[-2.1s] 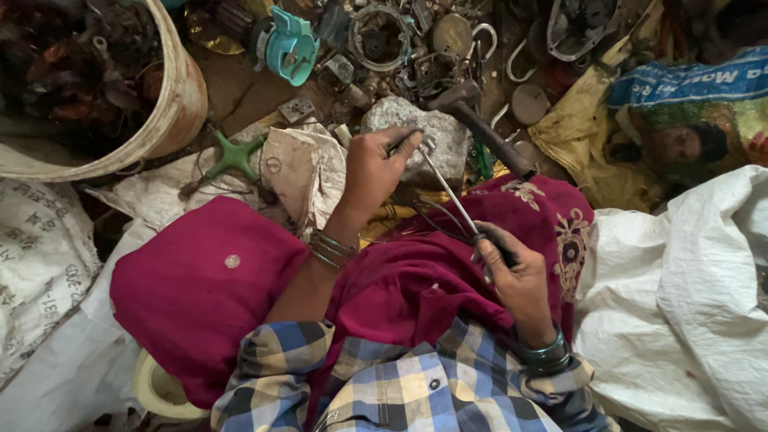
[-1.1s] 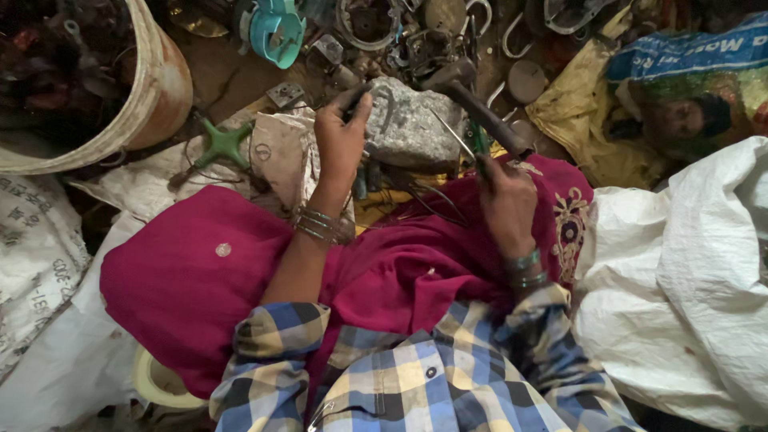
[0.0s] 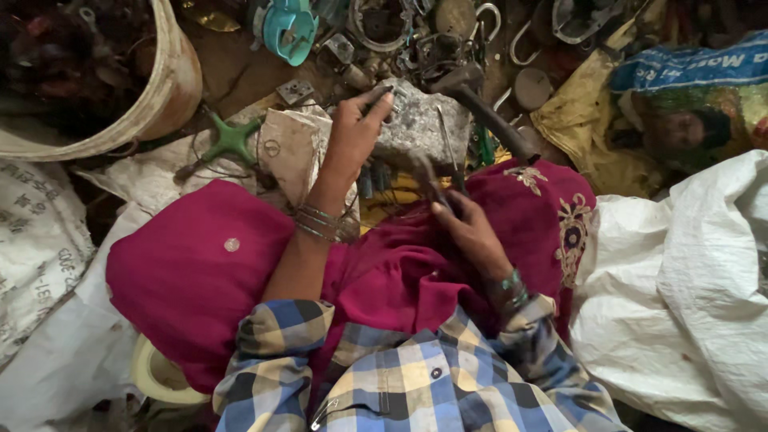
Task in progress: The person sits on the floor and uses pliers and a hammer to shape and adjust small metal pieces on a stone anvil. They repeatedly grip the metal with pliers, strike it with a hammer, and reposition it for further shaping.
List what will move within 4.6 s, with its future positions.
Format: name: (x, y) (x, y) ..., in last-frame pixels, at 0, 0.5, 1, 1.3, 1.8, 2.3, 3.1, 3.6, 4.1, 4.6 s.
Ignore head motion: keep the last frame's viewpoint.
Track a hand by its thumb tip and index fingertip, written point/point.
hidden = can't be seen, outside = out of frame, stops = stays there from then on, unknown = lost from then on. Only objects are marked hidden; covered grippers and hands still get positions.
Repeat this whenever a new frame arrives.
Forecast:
metal pliers: (432, 188) (455, 205) (450, 206) (449, 206) (444, 216) (444, 210) (450, 198) (454, 220) stops
ring-shaped metal part: (379, 98) (418, 138) (419, 144) (421, 147) (427, 156) (420, 154) (410, 140) (427, 151) stops
left hand: (388, 99)/(392, 97) (425, 127)/(420, 137) (435, 140)/(427, 148) (436, 145)/(425, 154) (442, 155)/(431, 162) (436, 152)/(429, 154) (426, 138)/(414, 147) (441, 148)/(437, 143) (440, 154)/(441, 150) (444, 155)/(443, 151)
right hand: (433, 206)/(431, 204) (454, 230)/(447, 213) (451, 235)/(445, 222) (451, 235)/(445, 226) (440, 245)/(439, 245) (442, 241)/(443, 227) (459, 212)/(469, 203) (452, 243)/(439, 238) (457, 241)/(441, 233) (455, 242)/(442, 240)

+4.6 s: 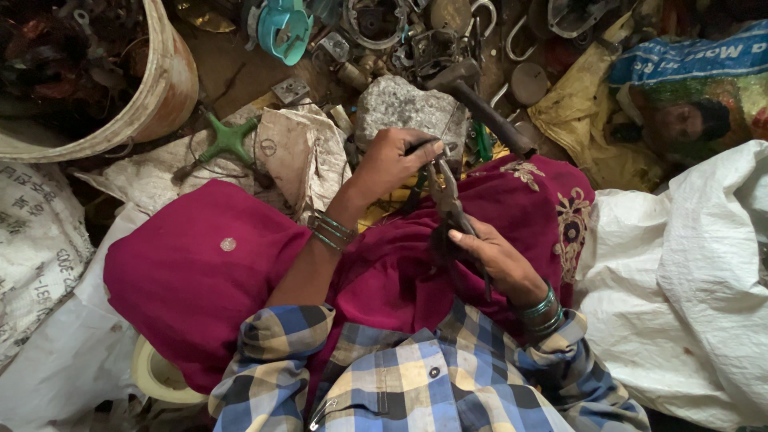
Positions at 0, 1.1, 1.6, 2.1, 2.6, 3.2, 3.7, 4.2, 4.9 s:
metal pliers: (452, 212) (451, 203) (449, 196) (451, 188) (447, 188) (447, 189) (450, 191) (442, 182) (458, 180)
ring-shaped metal part: (425, 148) (419, 146) (415, 142) (416, 118) (416, 117) (415, 119) (412, 123) (408, 122) (441, 150)
left hand: (440, 148)/(440, 143) (438, 143)/(434, 138) (433, 136)/(430, 135) (425, 125)/(430, 111) (430, 132)/(424, 114) (441, 143)/(402, 69) (444, 148)/(435, 94) (420, 126)/(426, 115) (464, 215)/(450, 104)
right hand: (453, 235)/(439, 233) (445, 230)/(447, 230) (446, 219)/(461, 213) (438, 209)/(428, 181) (437, 202)/(429, 177) (434, 211)/(429, 194) (445, 226)/(434, 197) (440, 208)/(446, 181) (450, 197)/(439, 173)

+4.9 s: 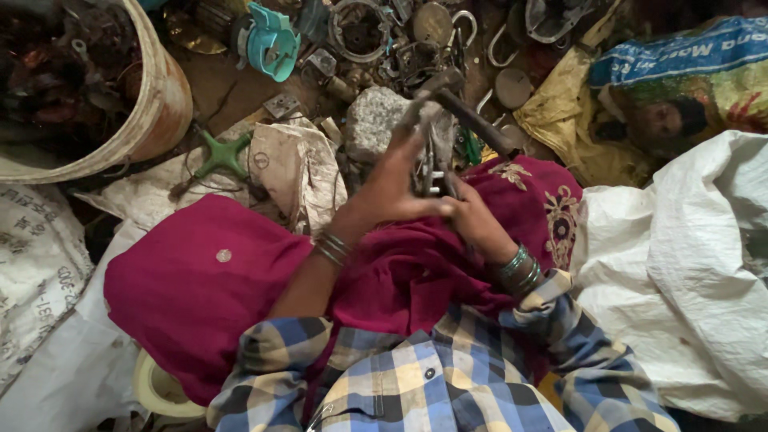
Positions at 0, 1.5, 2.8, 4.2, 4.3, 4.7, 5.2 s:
metal pliers: (448, 180) (434, 209) (428, 205) (426, 194) (444, 187) (458, 172) (460, 162)
ring-shaped metal part: (426, 150) (397, 130) (380, 130) (400, 160) (408, 166) (426, 152) (412, 174)
left hand: (453, 212)/(431, 106) (427, 163)/(395, 89) (417, 136)/(364, 106) (384, 131)/(391, 135) (395, 134)/(390, 122) (450, 190)/(421, 114) (410, 136)/(424, 139)
right hand: (441, 197)/(429, 174) (440, 240)/(426, 212) (422, 218)/(412, 218) (425, 203)/(432, 192) (433, 196)/(436, 188) (448, 194)/(440, 184) (453, 177)/(458, 170)

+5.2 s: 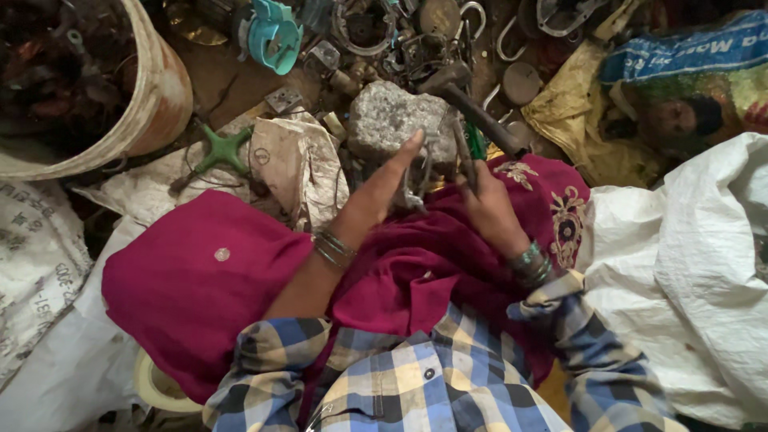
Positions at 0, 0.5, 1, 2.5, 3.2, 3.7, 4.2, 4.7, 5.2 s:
metal pliers: (467, 162) (462, 194) (460, 195) (422, 222) hidden hidden hidden hidden hidden
iron hammer: (473, 109) (473, 109) (473, 109) (473, 109) (473, 109) (473, 109) (461, 102) (454, 102) (436, 130)
ring-shaped metal part: (416, 174) (425, 143) (423, 145) (367, 131) (356, 125) (358, 123) (355, 114) (352, 118) (344, 100)
left hand: (415, 135)/(430, 138) (412, 154)/(420, 146) (421, 160)/(432, 161) (371, 117)/(374, 123) (345, 103)/(349, 100) (338, 100)/(339, 107) (345, 87)/(356, 84) (333, 86)/(344, 115) (346, 86)/(349, 86)
right hand: (458, 177)/(464, 170) (461, 214)/(444, 202) (462, 217)/(451, 215) (418, 224)/(408, 225) (439, 159)/(449, 169) (467, 193)/(474, 188) (495, 137)/(493, 106) (454, 119)/(456, 122) (434, 182)/(437, 158)

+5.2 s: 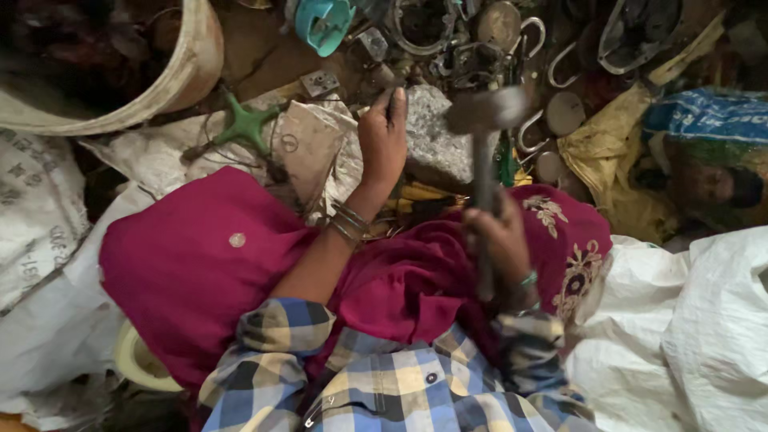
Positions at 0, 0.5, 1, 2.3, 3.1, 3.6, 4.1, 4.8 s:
iron hammer: (484, 162) (454, 169) (465, 170) (437, 167) (469, 174) (468, 187) (446, 178) (454, 182)
ring-shaped metal part: (395, 106) (394, 100) (397, 103) (400, 103) (417, 98) (404, 110) (399, 112) (414, 113)
left hand: (402, 93)/(403, 92) (398, 89)/(402, 87) (397, 87)/(402, 110) (414, 88)/(404, 79) (411, 103)/(411, 134) (407, 93)/(404, 128) (412, 98)/(405, 130) (433, 101)/(423, 92)
right hand: (468, 215)/(475, 189) (439, 217)/(453, 186) (445, 220)/(459, 193) (426, 212)/(440, 179) (450, 224)/(462, 196) (451, 223)/(464, 196) (434, 220)/(456, 191) (440, 217)/(457, 187)

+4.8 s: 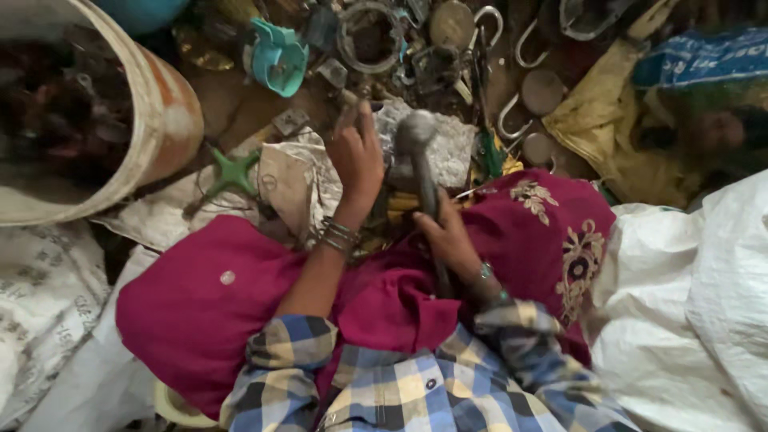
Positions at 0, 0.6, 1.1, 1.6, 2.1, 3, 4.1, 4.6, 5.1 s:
iron hammer: (422, 170) (422, 168) (430, 170) (451, 168) (474, 155) (453, 163) (462, 164) (447, 163) (429, 157)
ring-shaped metal part: (358, 118) (378, 120) (361, 134) (368, 137) (364, 136) (358, 142) (374, 194) (366, 133) (377, 123)
left hand: (368, 101)/(364, 95) (385, 117)/(375, 92) (360, 120)/(352, 108) (369, 134)/(362, 122) (360, 131)/(352, 125) (370, 127)/(355, 145) (350, 192)/(349, 169) (353, 122)/(341, 110) (366, 131)/(350, 102)
right hand: (416, 208)/(426, 175) (418, 211)/(422, 195) (421, 209)/(428, 193) (437, 216)/(446, 195) (455, 208)/(463, 191) (446, 201)/(446, 195) (453, 194)/(453, 193) (439, 203)/(441, 185) (424, 200)/(426, 177)

